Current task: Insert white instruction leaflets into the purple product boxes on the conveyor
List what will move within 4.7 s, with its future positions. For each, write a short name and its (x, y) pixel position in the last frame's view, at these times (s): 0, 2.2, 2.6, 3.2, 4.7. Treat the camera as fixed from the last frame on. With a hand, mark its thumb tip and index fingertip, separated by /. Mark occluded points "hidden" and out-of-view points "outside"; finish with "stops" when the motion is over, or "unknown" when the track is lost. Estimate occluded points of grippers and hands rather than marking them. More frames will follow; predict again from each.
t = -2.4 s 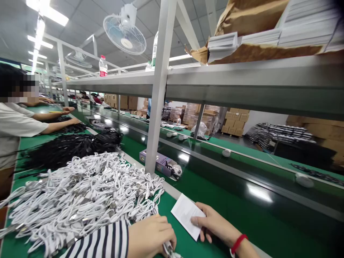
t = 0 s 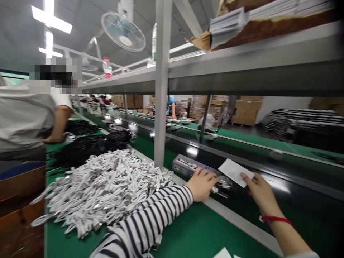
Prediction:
white instruction leaflet: hidden hidden hidden (192, 225) (195, 214)
coiled white USB cable: hidden (173, 236) (174, 229) (170, 222) (166, 227)
left hand: (211, 187)/(220, 180) (172, 252)/(174, 238) (177, 230)/(181, 228) (177, 218)/(182, 216) (176, 220)/(180, 221)

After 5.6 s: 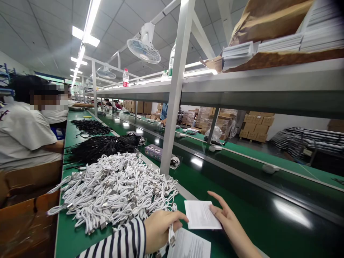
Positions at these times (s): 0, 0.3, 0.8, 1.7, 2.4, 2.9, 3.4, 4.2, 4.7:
white instruction leaflet: (202, 215) (201, 216) (196, 252) (211, 213) (226, 197) (225, 199) (221, 183) (230, 196) (248, 200)
white instruction leaflet: (190, 246) (187, 235) (187, 232) (210, 195) (230, 185) (228, 188) (223, 181) (225, 193) (209, 245)
coiled white USB cable: (171, 235) (168, 221) (169, 217) (174, 202) (203, 174) (209, 179) hidden hidden hidden
purple product box: (157, 153) (157, 153) (157, 153) (157, 153) (157, 153) (157, 153) (157, 153) (157, 153) (228, 190)
left hand: (181, 222)/(187, 223) (177, 209)/(181, 212) (176, 206)/(180, 211) (176, 202)/(176, 201) (202, 170)/(204, 169) (207, 172)/(209, 174) (212, 176)/(214, 168) (219, 192)/(216, 185) (208, 193)/(209, 188)
right hand: (210, 203)/(205, 196) (206, 209)/(200, 213) (197, 233)/(191, 242) (218, 198)/(212, 201) (234, 193)/(229, 193) (235, 194)/(234, 197) (242, 192)/(236, 195) (238, 192)/(237, 197) (262, 203)/(257, 206)

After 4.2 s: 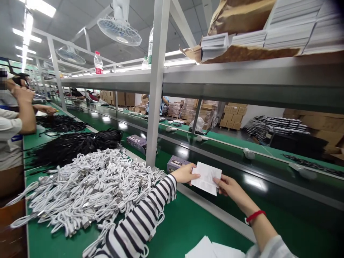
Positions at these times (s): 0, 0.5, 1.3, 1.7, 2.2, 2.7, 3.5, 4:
white instruction leaflet: (209, 179) (223, 180) hidden hidden hidden hidden hidden hidden
white instruction leaflet: (204, 177) (191, 222) (191, 222) (191, 222) (187, 228) (197, 183) (187, 168) hidden
coiled white USB cable: hidden hidden hidden hidden (164, 199) (177, 166) hidden hidden
purple product box: (185, 171) (200, 175) (213, 180) (213, 184) (251, 207) stops
purple product box: (140, 144) (140, 144) (140, 144) (140, 144) (140, 144) (140, 144) (175, 162) (178, 165)
left hand: (199, 177)/(198, 172) (190, 179)/(191, 175) (188, 177)/(191, 166) (178, 194)/(181, 185) (167, 200)/(165, 196) (175, 161)/(177, 162) (174, 159)/(176, 156) (170, 161)/(167, 154)
right hand: (214, 174)/(214, 179) (232, 180)/(230, 183) (233, 175)/(232, 182) (218, 188)/(222, 190) (200, 253)/(198, 223) (204, 186)/(200, 186) (198, 172)/(190, 169) (204, 168)/(209, 166)

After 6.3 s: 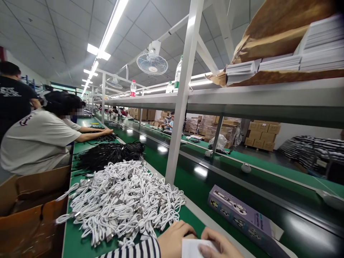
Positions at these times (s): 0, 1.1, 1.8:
white instruction leaflet: (198, 249) (197, 226) (209, 220)
white instruction leaflet: hidden (190, 236) (209, 245)
left hand: outside/(196, 245) (186, 206)/(187, 216) (199, 245)/(199, 242)
right hand: (197, 244)/(202, 252) (206, 225)/(206, 243) (217, 215)/(214, 226)

